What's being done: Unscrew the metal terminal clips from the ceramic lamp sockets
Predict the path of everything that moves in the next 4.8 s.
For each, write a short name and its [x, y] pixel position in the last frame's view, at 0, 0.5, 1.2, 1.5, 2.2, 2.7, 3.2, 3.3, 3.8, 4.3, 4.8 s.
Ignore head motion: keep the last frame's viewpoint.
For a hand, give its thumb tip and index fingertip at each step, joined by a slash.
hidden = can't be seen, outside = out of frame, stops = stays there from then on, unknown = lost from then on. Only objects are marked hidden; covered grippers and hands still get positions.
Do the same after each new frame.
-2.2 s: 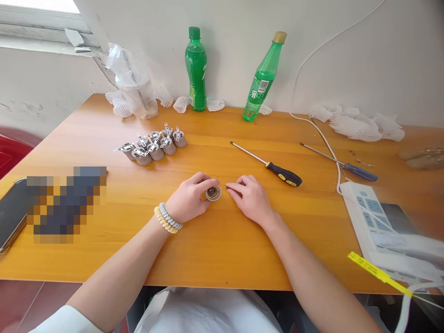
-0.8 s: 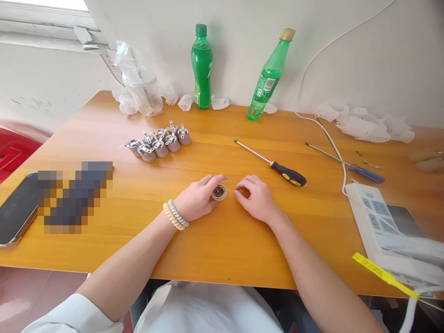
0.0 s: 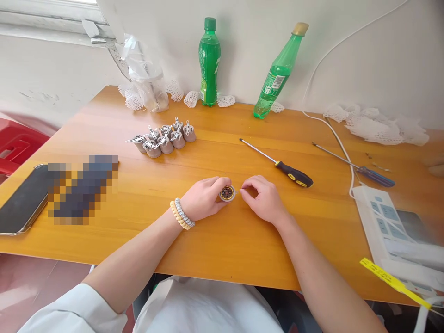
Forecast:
ceramic lamp socket with metal clips: [227, 193] [227, 188] [230, 189] [232, 190] [230, 193] [230, 193] [238, 177] [231, 175] [204, 155] [207, 155] [208, 155]
black and yellow screwdriver: [277, 164] [277, 164] [277, 164] [277, 164] [277, 164] [277, 164] [277, 164] [277, 164] [285, 158] [269, 169] [267, 169]
left hand: [228, 199]/[230, 188] [235, 199]/[230, 196] [231, 175]/[227, 188] [232, 178]/[233, 191] [232, 182]/[232, 194] [235, 185]/[232, 199] [234, 167]/[235, 175] [228, 162]/[229, 169] [202, 145]/[204, 151] stops
right hand: [243, 189]/[243, 192] [245, 188]/[247, 188] [240, 192]/[239, 193] [242, 195]/[240, 196] [239, 199]/[239, 200] [238, 198]/[243, 190] [249, 181]/[251, 176] [263, 175]/[267, 170] [296, 170]/[301, 165] [291, 172]/[296, 170] [288, 172]/[294, 171]

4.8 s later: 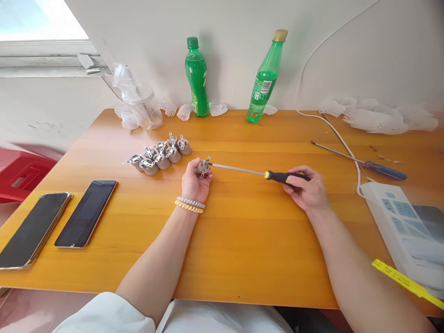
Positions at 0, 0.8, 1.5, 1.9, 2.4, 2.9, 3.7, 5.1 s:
ceramic lamp socket with metal clips: [203, 167] [195, 165] stops
left hand: [200, 159]/[199, 165] [203, 158]/[200, 170] [200, 159]/[196, 171] [201, 159]/[195, 171] [202, 159]/[197, 170] [200, 160]/[197, 169] [200, 161]/[194, 169] [203, 163]/[194, 175]
right hand: [287, 177]/[293, 175] [307, 165]/[299, 167] [305, 169]/[293, 174] [307, 166]/[292, 178] [307, 166]/[294, 179] [305, 167]/[291, 181] [301, 169]/[292, 177] [305, 171]/[297, 172]

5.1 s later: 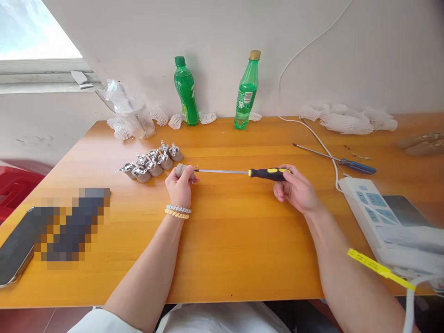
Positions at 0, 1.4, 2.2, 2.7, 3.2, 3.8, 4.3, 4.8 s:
right hand: [285, 169]/[279, 171] [288, 167]/[276, 182] [284, 172]/[278, 177] [284, 172]/[276, 177] [282, 173]/[276, 175] [281, 172]/[274, 177] [282, 173]/[275, 174] [282, 170]/[273, 180]

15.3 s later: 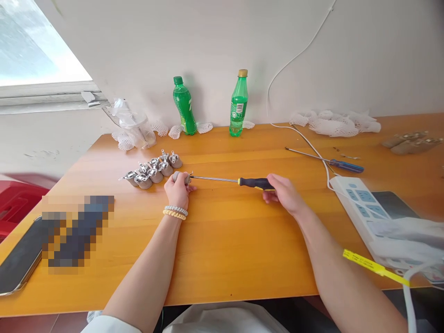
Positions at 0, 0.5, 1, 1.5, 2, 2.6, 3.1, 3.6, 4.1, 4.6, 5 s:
ceramic lamp socket with metal clips: [182, 178] [181, 179] [181, 179] [183, 178] [187, 177] [185, 176] [193, 178] [200, 180] stops
black and yellow screwdriver: [238, 181] [239, 182] [239, 180] [239, 178] [242, 176] [247, 173] [252, 171] [252, 172] [251, 172] [257, 168] [264, 167]
left hand: [188, 174]/[183, 181] [188, 174]/[182, 180] [188, 174]/[182, 180] [188, 174]/[182, 179] [190, 172]/[187, 176] [191, 170]/[184, 171] unknown
right hand: [268, 175]/[265, 182] [268, 172]/[267, 189] [271, 171]/[270, 186] [271, 171]/[272, 183] [270, 171]/[269, 172] [277, 169]/[275, 171] [282, 166]/[279, 170] [279, 168]/[278, 171] [279, 167]/[278, 171] [288, 166]/[284, 170] [298, 165]/[292, 170]

